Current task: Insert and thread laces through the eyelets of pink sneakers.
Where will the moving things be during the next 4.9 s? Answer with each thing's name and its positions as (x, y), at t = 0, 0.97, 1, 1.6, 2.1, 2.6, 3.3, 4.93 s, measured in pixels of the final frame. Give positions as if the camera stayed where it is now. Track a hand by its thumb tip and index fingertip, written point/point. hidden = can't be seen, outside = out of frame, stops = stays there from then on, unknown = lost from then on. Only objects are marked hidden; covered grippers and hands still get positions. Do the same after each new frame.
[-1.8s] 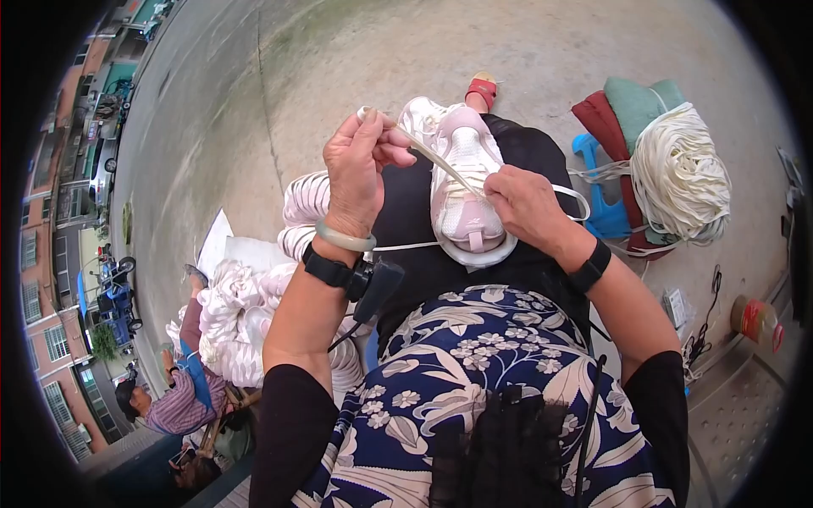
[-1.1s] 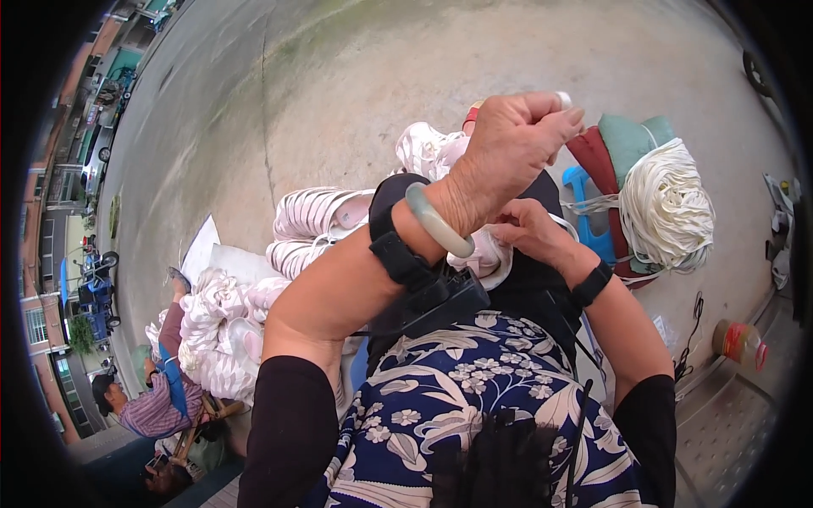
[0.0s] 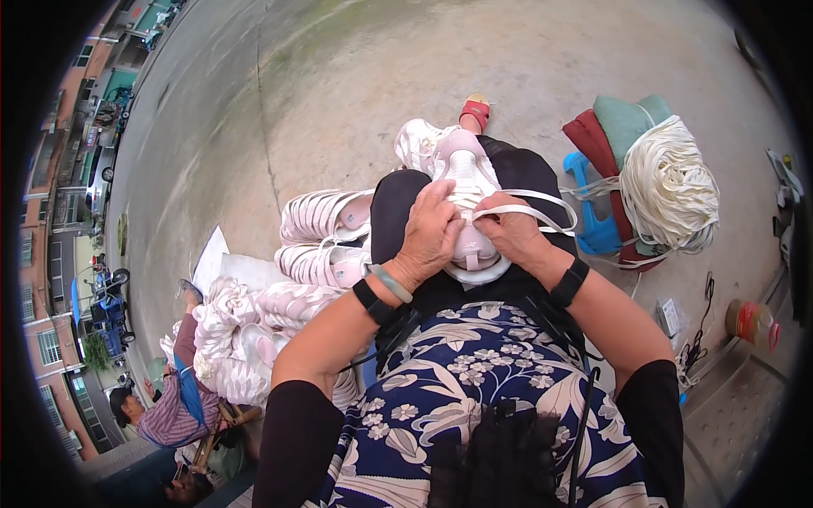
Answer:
left hand: (461, 222)/(457, 212) (377, 238)/(377, 216) (393, 238)/(396, 213) (438, 226)/(441, 220) (454, 226)/(452, 219) (456, 219)/(446, 220) (440, 213)/(434, 211) (334, 227)/(338, 237)
right hand: (477, 219)/(477, 214) (547, 224)/(551, 239) (540, 228)/(547, 235) (485, 197)/(487, 195) (487, 216)/(482, 212) (485, 220)/(487, 213) (498, 208)/(507, 208) (605, 228)/(610, 234)

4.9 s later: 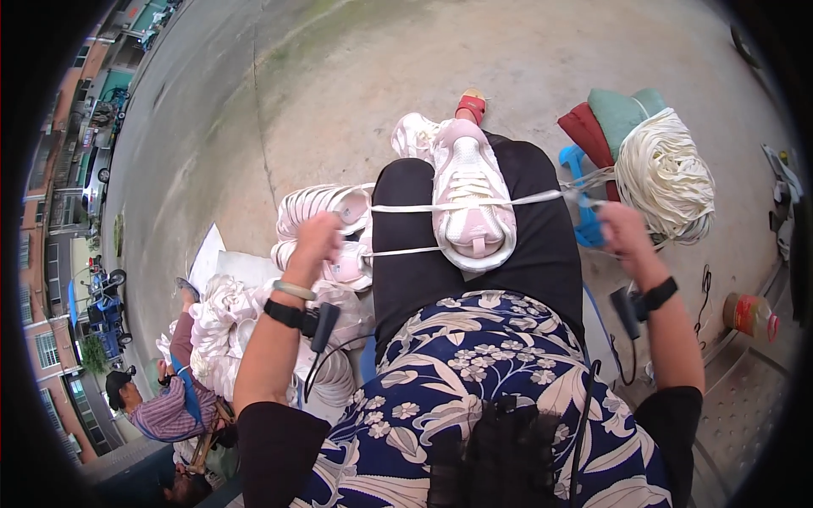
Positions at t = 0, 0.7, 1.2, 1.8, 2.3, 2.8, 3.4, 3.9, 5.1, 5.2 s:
left hand: (330, 217)/(335, 228) (435, 220)/(431, 229) (421, 206)/(415, 214) (431, 200)/(424, 206) (437, 191)/(428, 194) (443, 191)/(431, 188) (455, 187)/(446, 184) (455, 190)/(447, 188) (426, 186)/(436, 197) (416, 184)/(428, 194)
right hand: (601, 216)/(606, 222) (514, 197)/(513, 198) (510, 199)/(510, 201) (504, 208)/(513, 210) (469, 224)/(470, 221) (462, 220)/(467, 217) (463, 217)/(465, 209) (464, 210)/(464, 209) (469, 215)/(473, 213) (479, 223)/(483, 220)

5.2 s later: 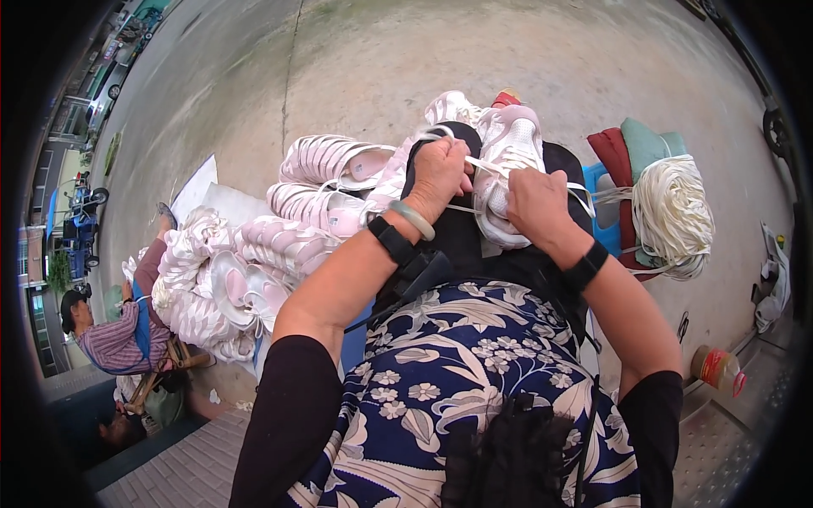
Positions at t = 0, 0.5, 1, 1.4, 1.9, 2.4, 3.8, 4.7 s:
white flat shoelace: (506, 165) (514, 176) (519, 177) (536, 179) (539, 178) (516, 179) (508, 175) (504, 173)
left hand: (464, 143)/(471, 156) (475, 156)/(479, 159) (496, 169)/(497, 161) (526, 191)/(525, 185) (528, 194)/(526, 187) (455, 203)/(452, 199) (488, 158)/(483, 157) (474, 164)/(475, 167)
right hand: (515, 195)/(517, 194) (630, 306)/(633, 307) (580, 232)/(582, 224) (530, 199)/(537, 185) (535, 203)/(533, 193) (537, 207)/(537, 190) (528, 202)/(538, 192) (527, 187)/(528, 185)

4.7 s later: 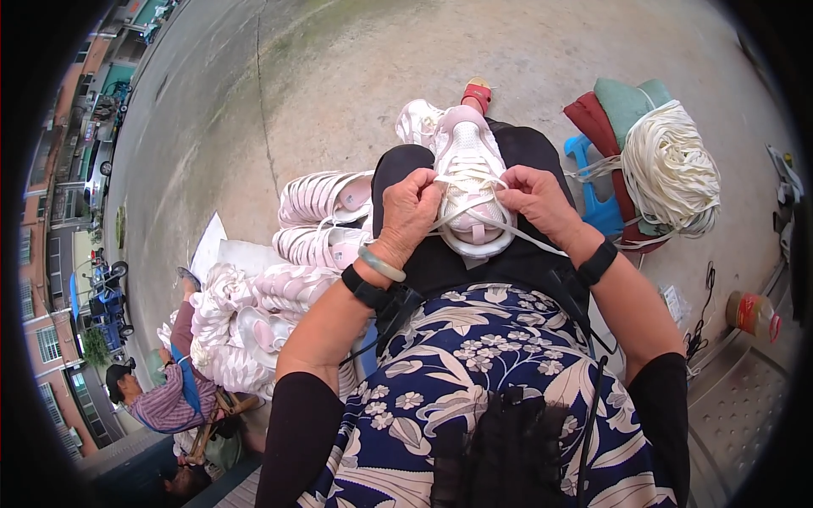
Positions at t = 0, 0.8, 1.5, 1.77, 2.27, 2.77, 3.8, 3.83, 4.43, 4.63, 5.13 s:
left hand: (437, 185)/(440, 186) (423, 186)/(428, 187) (442, 191)/(431, 201) (432, 183)/(425, 196) (413, 175)/(409, 186) (417, 184)/(410, 194) (490, 292)/(491, 292) (487, 291)/(488, 291) (386, 225)/(389, 211) (372, 228)/(375, 219) (332, 228)/(332, 226)
right hand: (497, 194)/(498, 191) (523, 186)/(524, 178) (517, 237)/(520, 222) (517, 234)/(519, 226) (533, 215)/(536, 214) (534, 225)/(541, 224) (494, 221)/(493, 210) (492, 218)/(491, 208) (562, 205)/(560, 200) (581, 237)/(585, 229) (593, 251)/(599, 247)

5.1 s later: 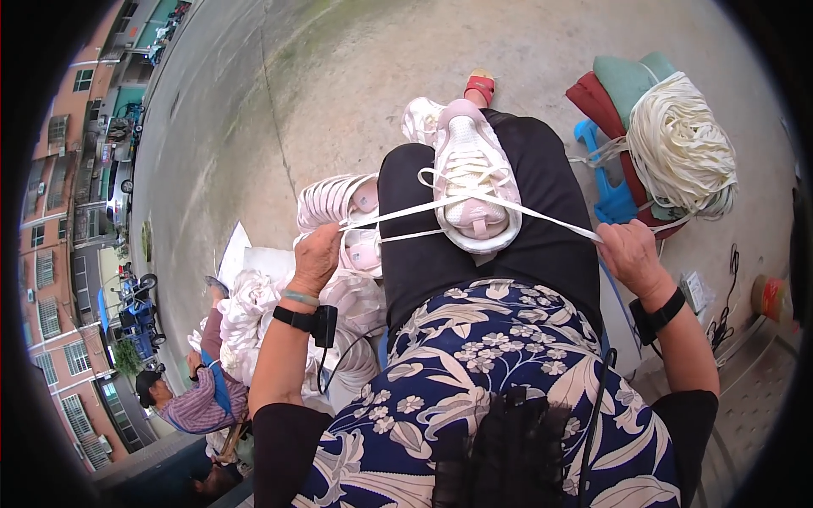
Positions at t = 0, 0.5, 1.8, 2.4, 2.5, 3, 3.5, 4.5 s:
left hand: (340, 232)/(340, 230) (357, 233)/(351, 241) (430, 214)/(434, 219) (441, 218)/(446, 214) (445, 220)/(448, 219) (442, 185)/(442, 184) (440, 194)/(438, 196) (452, 192)/(448, 194)
right hand: (600, 240)/(606, 236) (606, 221)/(610, 221) (521, 191)/(520, 191) (519, 207)/(518, 206) (512, 203)/(511, 200) (518, 196)/(530, 198) (474, 223)/(467, 212) (467, 202)/(465, 206)

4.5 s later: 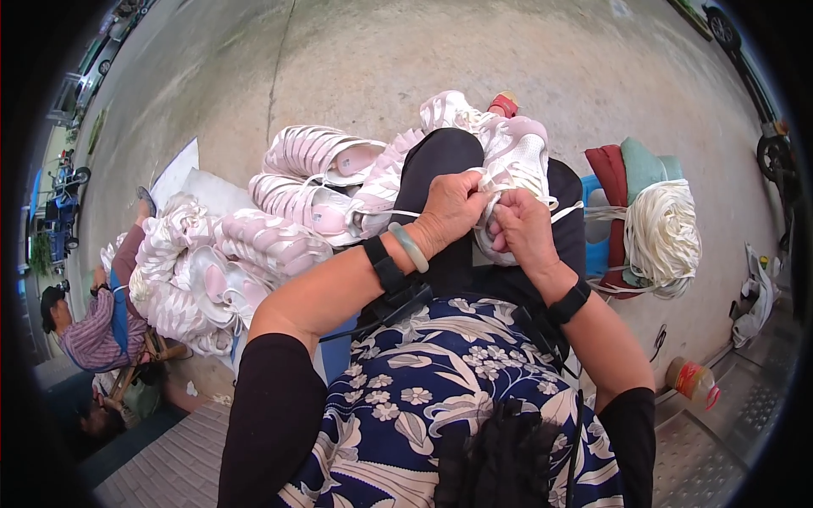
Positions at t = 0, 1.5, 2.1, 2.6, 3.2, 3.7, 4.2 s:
white flat shoelace: (511, 183) (509, 190) (515, 195) (509, 197) (505, 198) (515, 198) (531, 207)
white holding cord: hidden hidden hidden hidden (422, 219) (422, 219) (437, 229)
left hand: (488, 192)/(480, 192) (517, 223)/(521, 225) (499, 230)/(496, 239) (439, 244)/(434, 253) (350, 176)/(352, 184) (316, 194)/(319, 200) (358, 229)/(357, 225)
right hand: (497, 207)/(493, 210) (541, 210)/(540, 225) (544, 220)/(540, 227) (554, 212)/(543, 226) (546, 213)/(544, 219) (573, 217)/(566, 233) (581, 212)/(563, 217)

